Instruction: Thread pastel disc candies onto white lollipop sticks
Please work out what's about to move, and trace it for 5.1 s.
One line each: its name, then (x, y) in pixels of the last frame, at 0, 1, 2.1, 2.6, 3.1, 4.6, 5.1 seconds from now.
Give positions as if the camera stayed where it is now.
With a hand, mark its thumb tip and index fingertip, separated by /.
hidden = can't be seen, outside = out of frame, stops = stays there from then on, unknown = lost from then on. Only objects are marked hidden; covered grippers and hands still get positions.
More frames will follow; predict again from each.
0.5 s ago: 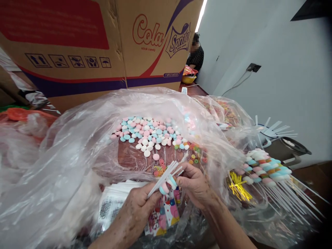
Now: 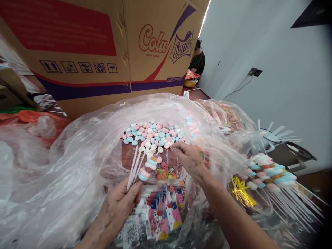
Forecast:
bunch of white lollipop sticks: (134, 168) (133, 171) (147, 172) (150, 170) (151, 170) hidden hidden
stick threaded with pastel candies: (148, 168) (146, 171) (155, 174) (156, 173) (157, 172) (186, 163) (288, 160)
white and pink disc candy pair: hidden (166, 154) (169, 152) (169, 156) (169, 156) (193, 150) (285, 154)
left hand: (143, 180)/(139, 199) (139, 183)/(135, 202) (147, 184)/(146, 199) (150, 183)/(153, 189) (151, 182)/(151, 193) unknown
right hand: (173, 150)/(169, 150) (170, 157)/(164, 156) (168, 152)/(170, 152) (170, 155)/(169, 152) (169, 155)/(168, 151) (186, 164)/(184, 154) (291, 162)/(283, 155)

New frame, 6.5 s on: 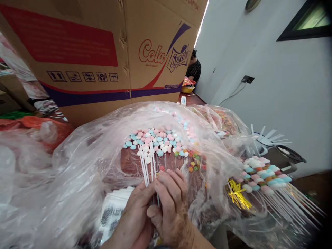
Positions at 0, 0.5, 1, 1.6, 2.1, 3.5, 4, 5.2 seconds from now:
bunch of white lollipop sticks: (147, 169) (136, 172) (133, 174) (138, 176) (140, 175) (150, 177) (152, 177) (150, 173)
stick threaded with pastel candies: (155, 171) (151, 170) (149, 171) (152, 175) (155, 175) (159, 176) stops
white and pink disc candy pair: hidden hidden hidden (169, 157) (166, 157) (172, 159) (172, 159) (159, 174)
left hand: (164, 181)/(163, 182) (147, 186)/(149, 187) (145, 185)/(148, 189) (148, 188)/(151, 196) (150, 188)/(151, 197) (152, 191)/(150, 204) (151, 190)/(153, 201) (156, 187)/(154, 197)
right hand: (154, 210)/(156, 182) (173, 152)/(169, 153) (167, 150)/(163, 149) (172, 160)/(171, 159) (169, 158)/(166, 159) (173, 158)/(172, 156) (173, 159)/(171, 155) (161, 177)/(152, 172)

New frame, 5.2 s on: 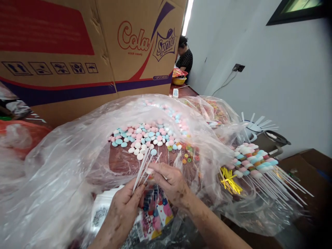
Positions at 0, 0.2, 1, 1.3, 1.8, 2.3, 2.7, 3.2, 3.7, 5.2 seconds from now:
bunch of white lollipop sticks: (141, 170) (140, 170) (135, 170) (133, 170) (138, 171) (146, 174) (152, 177) (155, 180) (141, 176) (126, 174)
stick threaded with pastel candies: (149, 173) (148, 171) (147, 167) (146, 165) (151, 169) (156, 173) (159, 177) (163, 180) (155, 174) (141, 171)
white and pink disc candy pair: (149, 171) (149, 170) (147, 166) (146, 164) (151, 169) (156, 173) (159, 177) (163, 180) (154, 175) (140, 172)
small gummy ring candy: hidden hidden hidden hidden hidden hidden (180, 162) (173, 169) (159, 167) (144, 165)
right hand: (151, 174)/(142, 169) (181, 155)/(175, 151) (185, 170)/(183, 172) (177, 164)/(172, 163) (184, 162)/(181, 165) (184, 165)/(182, 168) (180, 163)/(181, 163) (173, 170)/(174, 166) (169, 157)/(166, 152) (156, 154)/(153, 153)

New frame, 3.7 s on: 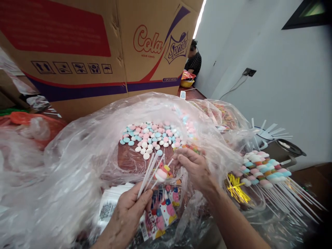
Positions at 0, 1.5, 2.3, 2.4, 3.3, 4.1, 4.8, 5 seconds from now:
bunch of white lollipop sticks: (148, 175) (133, 172) (147, 172) (147, 171) (144, 171) (142, 170) (145, 172) (149, 174)
stick threaded with pastel candies: (162, 174) (148, 170) (155, 171) (155, 170) (156, 167) (152, 172) (154, 174) (156, 176)
white and pink disc candy pair: (161, 175) (147, 171) (154, 171) (154, 171) (153, 169) (149, 177) (150, 179) (152, 181)
small gummy ring candy: (166, 168) (151, 164) (159, 166) (158, 165) (157, 165) (152, 172) (153, 174) (155, 176)
blue and white disc candy pair: hidden (161, 151) (166, 154) (165, 154) (161, 159) (155, 166) (157, 168) (160, 171)
left hand: (152, 190)/(149, 207) (140, 186)/(142, 188) (147, 184)/(151, 190) (147, 184)/(149, 191) (146, 183)/(146, 192) (145, 184)/(145, 196) (147, 187)/(145, 201) (148, 188)/(151, 194)
right hand: (176, 158)/(173, 153) (162, 154)/(159, 153) (166, 154)/(167, 150) (166, 155)/(166, 151) (162, 162)/(156, 154) (191, 157)/(186, 156) (178, 162)/(175, 166) (178, 163)/(175, 163)

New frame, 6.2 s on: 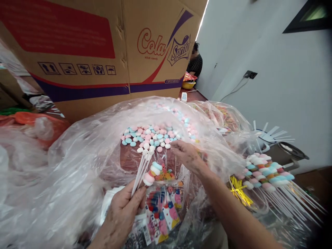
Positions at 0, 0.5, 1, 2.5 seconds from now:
pink disc candy: (168, 146) (168, 146) (160, 149) (161, 155)
left hand: (147, 187)/(146, 198) (142, 187)/(141, 202) (143, 186)/(140, 201) (140, 184)/(141, 193)
right hand: (172, 149)/(168, 149) (169, 147)/(166, 150) (164, 150)/(159, 147) (162, 155)/(159, 156)

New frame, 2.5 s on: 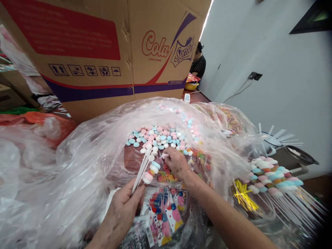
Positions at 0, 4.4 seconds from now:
right hand: (166, 156)/(163, 157) (198, 170)/(191, 167)

